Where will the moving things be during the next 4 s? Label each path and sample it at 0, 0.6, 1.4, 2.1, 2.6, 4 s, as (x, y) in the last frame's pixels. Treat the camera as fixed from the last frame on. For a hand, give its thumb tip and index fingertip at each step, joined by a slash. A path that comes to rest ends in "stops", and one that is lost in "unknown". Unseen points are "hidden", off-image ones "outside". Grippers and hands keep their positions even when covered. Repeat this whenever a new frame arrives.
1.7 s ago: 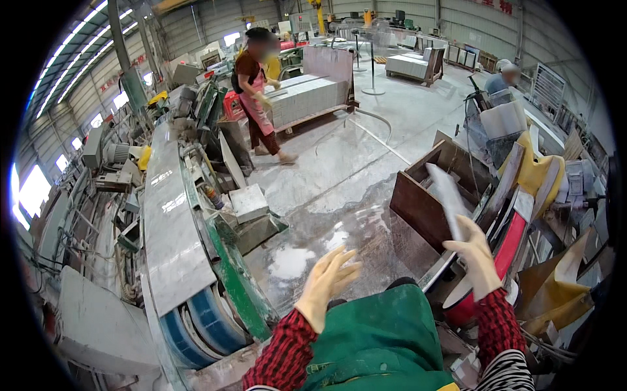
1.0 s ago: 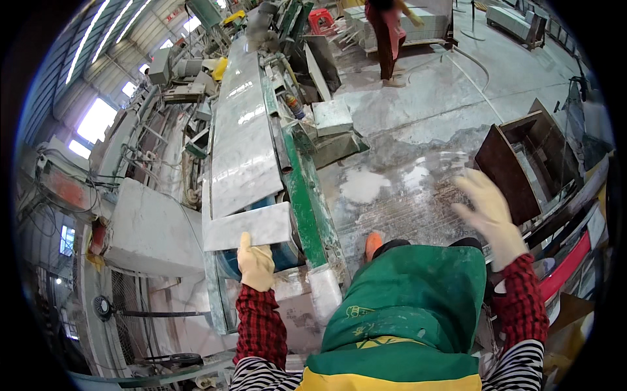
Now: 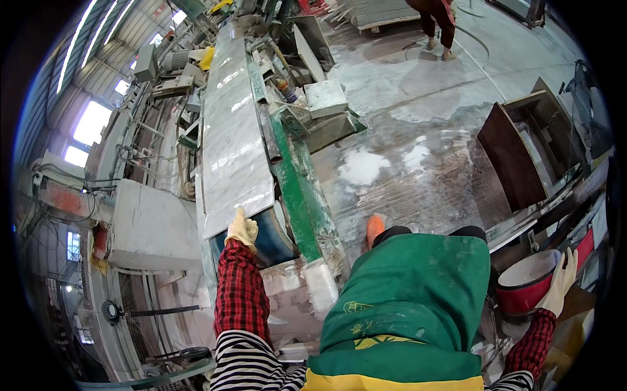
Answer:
white marble tile: (238, 207) (248, 207) (244, 206) (247, 196) stops
left hand: (236, 206)/(246, 216) (238, 208)/(243, 219) (231, 216)/(237, 219) (228, 218)/(235, 220) (295, 184)/(284, 164) (300, 191)/(294, 176)
right hand: (566, 256)/(571, 250) (560, 260)/(566, 253) (571, 255)/(576, 251) (566, 258)/(573, 252) (574, 241)/(583, 241) (559, 253)/(571, 249)

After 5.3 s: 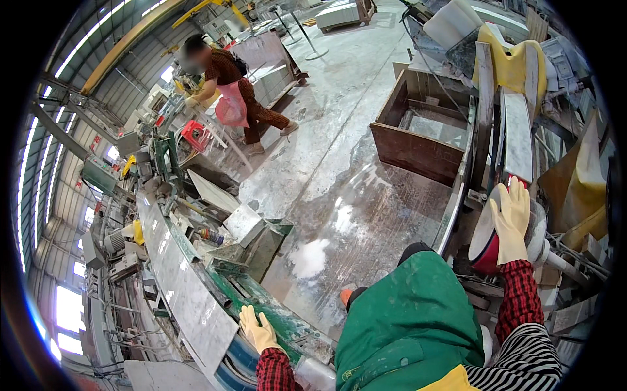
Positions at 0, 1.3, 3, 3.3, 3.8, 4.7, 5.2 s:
white marble tile: (517, 138) (518, 138) (224, 351) (224, 361) (222, 355) (218, 351) (213, 348)
left hand: (261, 316)/(251, 307) (264, 314)/(253, 307) (234, 361)/(234, 350) (232, 369)/(233, 360) (229, 358)/(231, 349) (230, 362)/(235, 358) (257, 312)/(241, 302)
right hand: (496, 202)/(504, 185) (500, 180)/(519, 165) (342, 265)/(323, 245) (508, 161)/(509, 146) unknown

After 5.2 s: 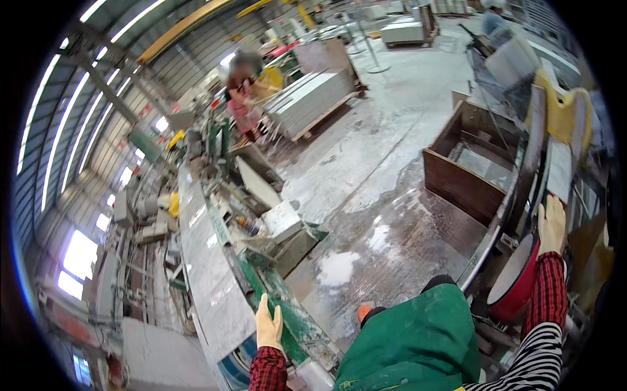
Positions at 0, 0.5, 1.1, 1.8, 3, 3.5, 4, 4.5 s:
left hand: (277, 307)/(264, 294) (286, 310)/(276, 299) stops
right hand: (545, 207)/(552, 197) (543, 213)/(552, 202) (540, 220)/(549, 206) (537, 226)/(547, 213) (530, 241)/(542, 225) (528, 246)/(540, 229) (540, 208)/(549, 205) (536, 215)/(547, 209)

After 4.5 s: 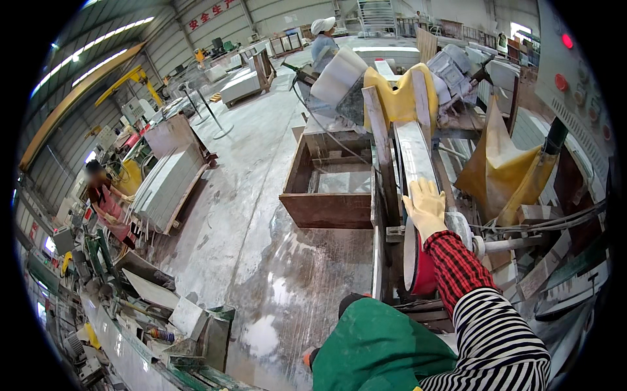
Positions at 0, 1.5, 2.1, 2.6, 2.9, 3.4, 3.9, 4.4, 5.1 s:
white marble tile: (415, 159) (289, 262) outside outside outside outside outside outside outside
left hand: outside/(226, 390) (276, 311)/(286, 291) outside outside outside outside outside outside outside
right hand: (406, 197)/(414, 186) (330, 296)/(300, 277) (362, 225)/(357, 209) (430, 195)/(430, 183) (431, 193)/(431, 182) (432, 198)/(432, 187) (427, 211)/(428, 198) (433, 210)/(434, 197) (421, 187)/(422, 172)

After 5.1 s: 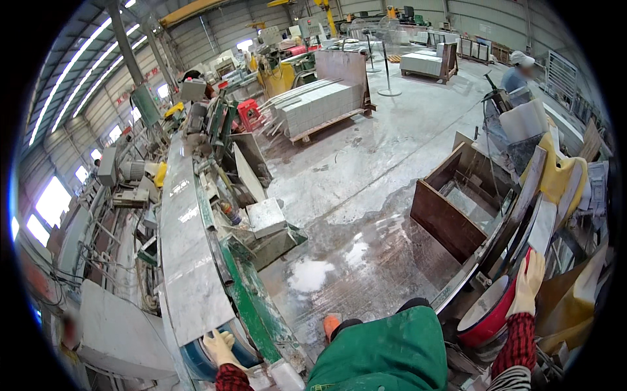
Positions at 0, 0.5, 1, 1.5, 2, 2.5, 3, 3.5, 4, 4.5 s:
left hand: (214, 329)/(209, 330) (269, 311)/(260, 294) (265, 312)/(259, 299) (263, 314)/(258, 302) (264, 313)/(260, 303) (264, 312)/(261, 302) (266, 313)/(262, 302) (263, 310)/(259, 300) (262, 310)/(259, 301) (266, 314)/(265, 303)
right hand: (528, 261)/(536, 250) (521, 254)/(532, 247) (531, 244)/(532, 250) (532, 243)/(533, 246) (530, 246)/(536, 238) (527, 251)/(533, 243) (526, 252)/(532, 246) (526, 256)/(531, 249) (525, 259)/(530, 253) (523, 263)/(530, 255)

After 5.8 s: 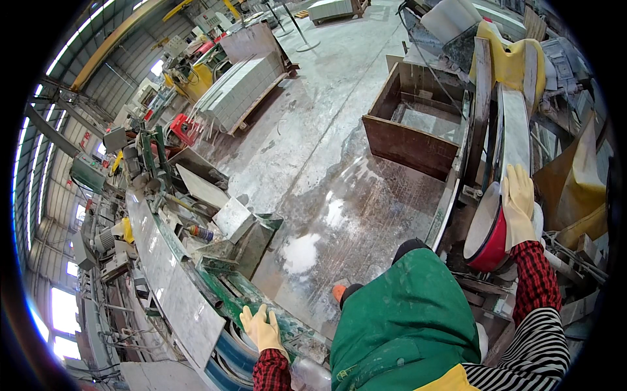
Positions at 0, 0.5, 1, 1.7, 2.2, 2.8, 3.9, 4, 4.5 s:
white marble tile: (515, 135) (515, 135) (515, 135) (513, 145) (440, 161) (227, 352) (219, 348) stops
left hand: (263, 312)/(262, 304) (268, 315)/(265, 308) (265, 313)/(264, 306) (268, 311)/(251, 302) (299, 288)/(304, 273) (235, 357)/(230, 346) (221, 350)/(222, 345) stops
right hand: (508, 179)/(512, 166) (508, 186)/(511, 171) (506, 191)/(510, 178) (501, 195)/(520, 168) (471, 201)/(462, 157) (292, 322)/(259, 311) (500, 172)/(502, 157) (499, 174)/(502, 159) (500, 179)/(501, 164)

